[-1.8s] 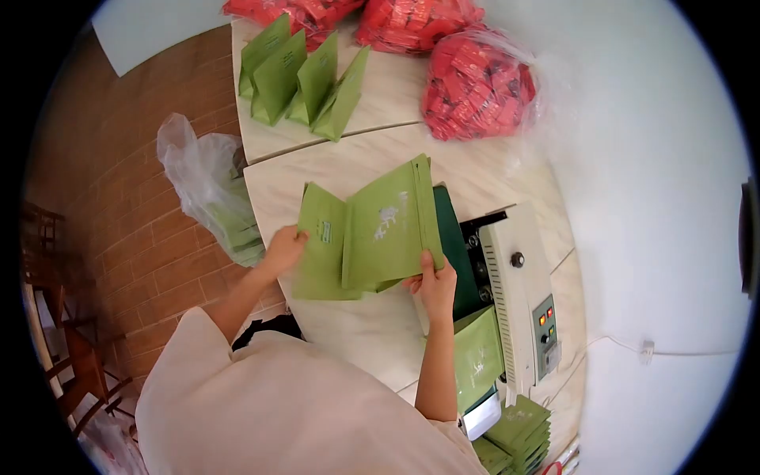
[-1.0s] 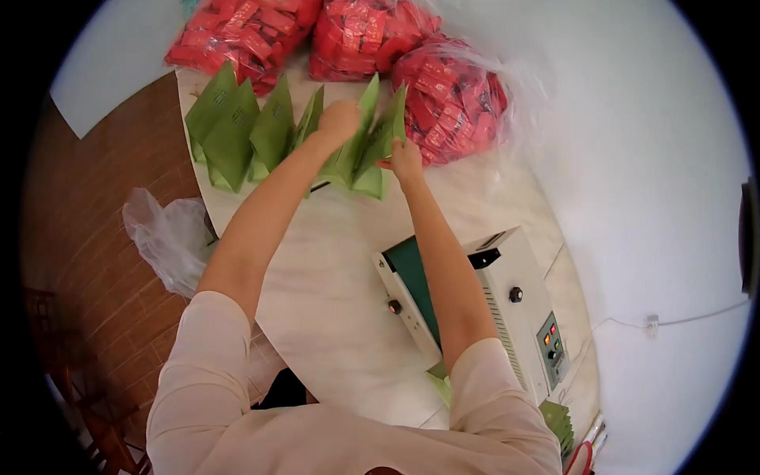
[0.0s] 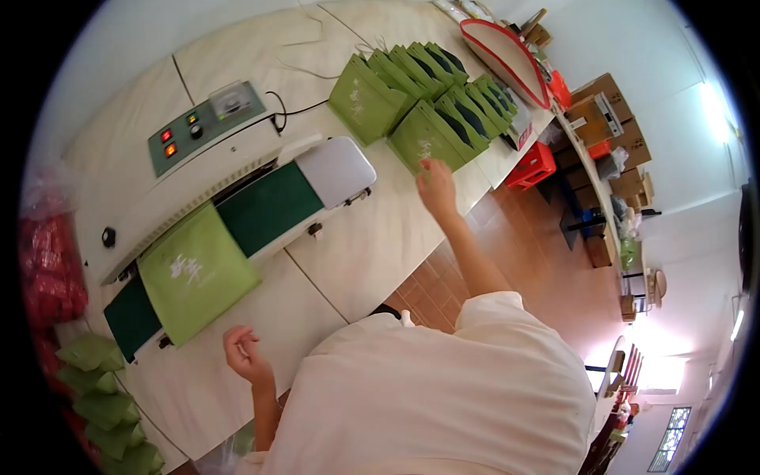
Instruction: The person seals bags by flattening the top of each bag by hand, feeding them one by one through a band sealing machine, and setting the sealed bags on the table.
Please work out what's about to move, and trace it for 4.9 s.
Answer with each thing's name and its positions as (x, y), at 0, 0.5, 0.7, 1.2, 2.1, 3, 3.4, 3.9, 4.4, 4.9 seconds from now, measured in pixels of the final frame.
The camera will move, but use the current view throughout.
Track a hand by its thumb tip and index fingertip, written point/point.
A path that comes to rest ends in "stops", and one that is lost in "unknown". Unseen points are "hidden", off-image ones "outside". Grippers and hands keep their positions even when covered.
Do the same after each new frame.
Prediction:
green pouch bag: (425, 140) (426, 145) (430, 165) (408, 234) (390, 229) (352, 170) (349, 163) (325, 174) (310, 183) (312, 166)
left hand: (244, 334)/(249, 330) (374, 232)/(380, 228) (395, 204)/(391, 184) (381, 265)/(379, 257) (345, 247)/(350, 238) (288, 166)/(293, 174) (279, 162)/(284, 168) (252, 179)/(256, 185) (237, 189)/(240, 196) (263, 245)/(248, 243)
right hand: (420, 175)/(424, 161) (442, 150)/(445, 149) (450, 162)/(452, 164) (442, 225)/(440, 225) (408, 207)/(406, 206) (365, 133)/(369, 140) (361, 126)/(362, 134) (338, 132)/(338, 139) (323, 140)/(327, 147) (312, 144)/(315, 152)

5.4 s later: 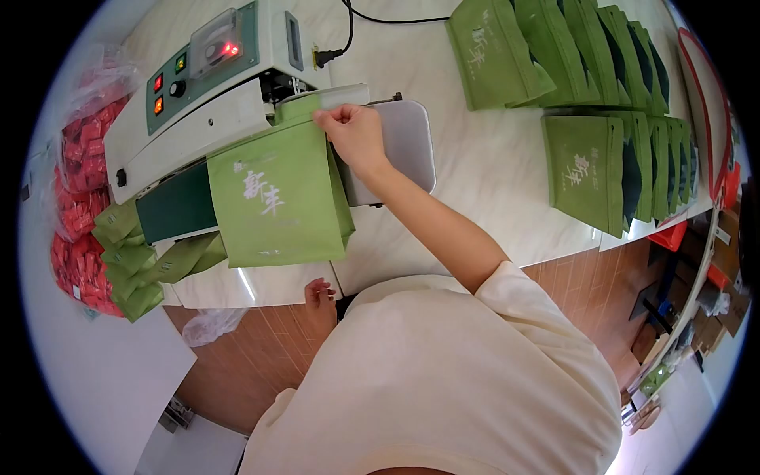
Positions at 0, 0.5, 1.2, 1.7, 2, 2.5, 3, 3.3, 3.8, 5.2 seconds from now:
green pouch bag: (278, 188) (260, 190) (241, 200) (173, 212) stops
green pouch bag: (494, 53) (494, 53) (494, 53) (486, 49) (482, 97) (476, 293) (398, 280) (379, 257) (373, 176) (313, 184)
left hand: (319, 287)/(319, 280) (323, 283)/(328, 279) (322, 287)/(325, 282) (323, 281)/(329, 277) (325, 275)/(328, 271) (456, 314)/(483, 297) (365, 320)/(373, 311) (314, 260)/(326, 243) (295, 126)/(303, 130) (235, 148)/(242, 147)
right hand: (319, 115)/(325, 126) (300, 121)/(303, 130) (276, 130)/(277, 137) (510, 60)/(528, 56) (520, 117)/(535, 124) (496, 314)/(496, 316) (440, 314)/(438, 315) (441, 250)/(441, 255) (421, 117)/(424, 116) (371, 113)/(377, 116)

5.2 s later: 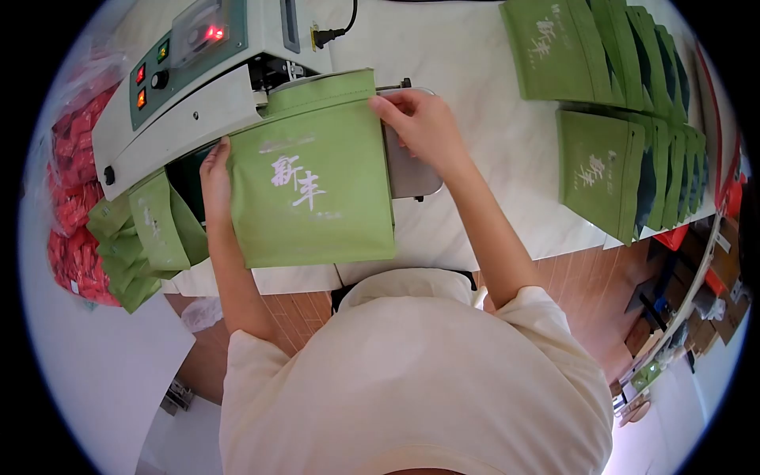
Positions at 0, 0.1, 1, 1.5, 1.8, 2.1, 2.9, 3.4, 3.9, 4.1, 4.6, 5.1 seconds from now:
green pouch bag: (311, 173) (308, 173) (276, 179) (261, 185) (251, 188) (243, 191) (162, 226) stops
green pouch bag: (597, 173) (597, 173) (597, 173) (597, 173) (597, 173) (597, 173) (598, 170) (445, 299) (376, 260) (381, 272) (376, 278) (374, 186)
left hand: (225, 139)/(234, 136) (222, 140)/(232, 137) (244, 250)/(242, 238) (259, 252)/(260, 241) (260, 253)/(262, 242) (258, 254)/(259, 244) (303, 281)/(306, 272) (386, 283)/(383, 243) (324, 285)/(326, 282) (342, 316)/(348, 310) (315, 282)/(320, 273) (295, 153)/(299, 151)
right hand: (376, 103)/(383, 105) (364, 105)/(370, 106) (319, 106)/(321, 117) (296, 111)/(299, 121) (283, 115)/(288, 123) (275, 120)/(278, 125) (612, 213)/(622, 218) (494, 330)/(513, 339) (424, 290)/(432, 292) (417, 305)/(411, 305) (422, 270)/(421, 275) (439, 142)/(444, 140)

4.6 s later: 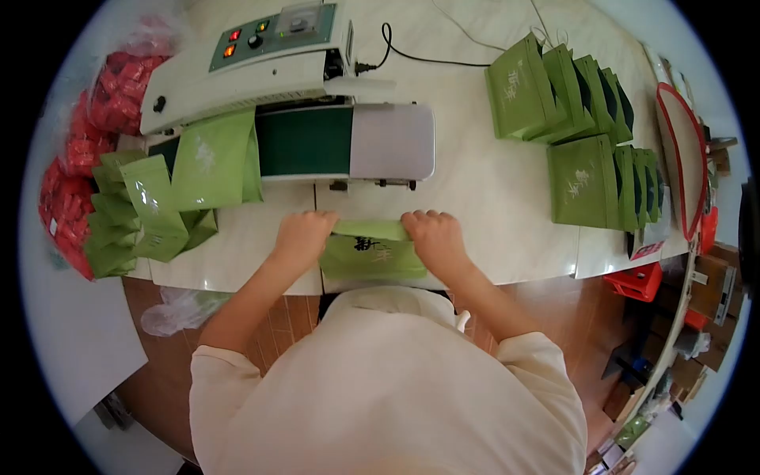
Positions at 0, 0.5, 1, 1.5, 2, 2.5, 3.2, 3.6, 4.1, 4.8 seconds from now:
green pouch bag: (372, 248) (382, 174) (377, 168) (359, 170) (334, 171) (317, 173) (301, 169) (289, 171) (277, 176) (259, 177)
left hand: (320, 232)/(327, 226) (338, 120)/(337, 125) (330, 100)/(335, 110) (311, 103)/(317, 110) (288, 104)/(293, 110) (268, 117)/(272, 121) (234, 151)/(238, 143) (238, 150)/(244, 144) (239, 160)/(246, 150) (233, 166)/(236, 157)
right hand: (418, 230)/(417, 231) (437, 134)/(440, 138) (439, 111)/(440, 124) (429, 105)/(426, 117) (407, 102)/(403, 112) (389, 100)/(391, 113) (368, 101)/(368, 112) (357, 99)/(357, 110) (345, 98)/(345, 109) (341, 101)/(341, 111)

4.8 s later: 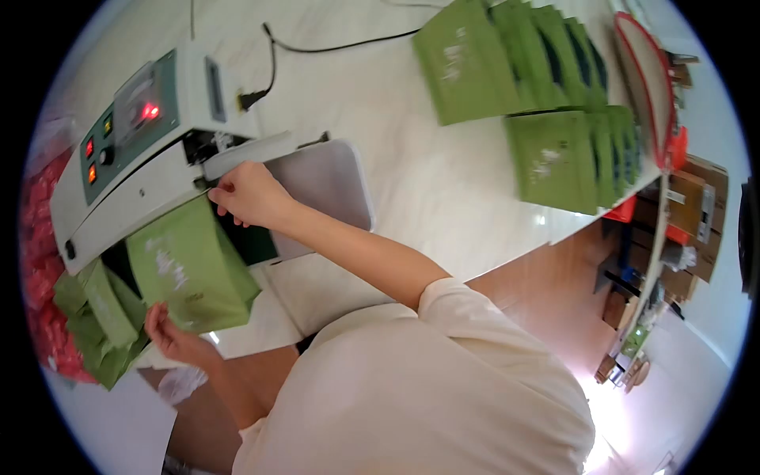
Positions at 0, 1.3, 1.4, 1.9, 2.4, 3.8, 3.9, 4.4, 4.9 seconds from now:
green pouch bag: hidden (109, 335) (108, 334) (128, 342) (117, 354) stops
green pouch bag: (112, 303) (112, 303) (112, 303) (112, 303) (112, 303) (156, 333) (156, 343) (160, 367) (168, 355)
green pouch bag: (190, 264) (116, 323) stops
green pouch bag: (463, 64) (431, 217) (434, 225) (432, 237) (414, 243) (393, 261) (397, 257) (382, 273) (325, 342)
left hand: (160, 317)/(157, 306) (97, 332)/(104, 327) (99, 330)/(109, 335) (135, 362)/(141, 359) (117, 378)/(120, 381) (133, 371)/(133, 374) (135, 381)/(134, 383) (137, 401)/(132, 397) (235, 361)/(203, 338)
right hand: (221, 192)/(228, 200) (452, 247)/(470, 239) (449, 253)/(465, 243) (439, 262)/(461, 253) (418, 270)/(437, 259) (389, 292)/(399, 281) (393, 287)/(403, 274) (383, 305)/(397, 296) (351, 387)/(357, 382)

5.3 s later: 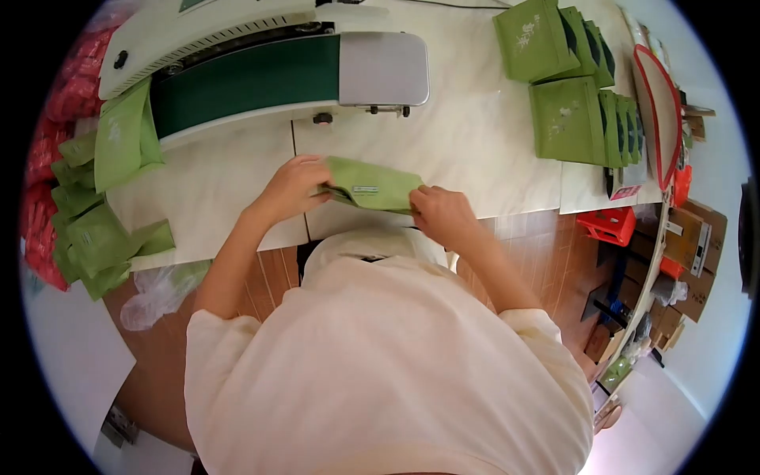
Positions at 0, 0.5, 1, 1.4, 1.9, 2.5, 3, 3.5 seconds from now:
green pouch bag: (372, 186) (382, 178) (384, 87) (379, 76) (366, 75) (341, 72) (326, 69) (318, 61)
left hand: (328, 196)/(334, 184) (323, 199)/(337, 189) (330, 46)/(322, 49) (324, 34)/(319, 46) (299, 33)/(300, 43) (271, 37)/(273, 47) (246, 48)/(247, 51) (274, 95)/(281, 87)
right hand: (416, 210)/(423, 207) (431, 199)/(426, 198) (437, 51)/(433, 46) (433, 42)/(431, 53) (427, 36)/(422, 50) (403, 28)/(400, 42) (386, 29)/(385, 41) (369, 26)/(365, 40)

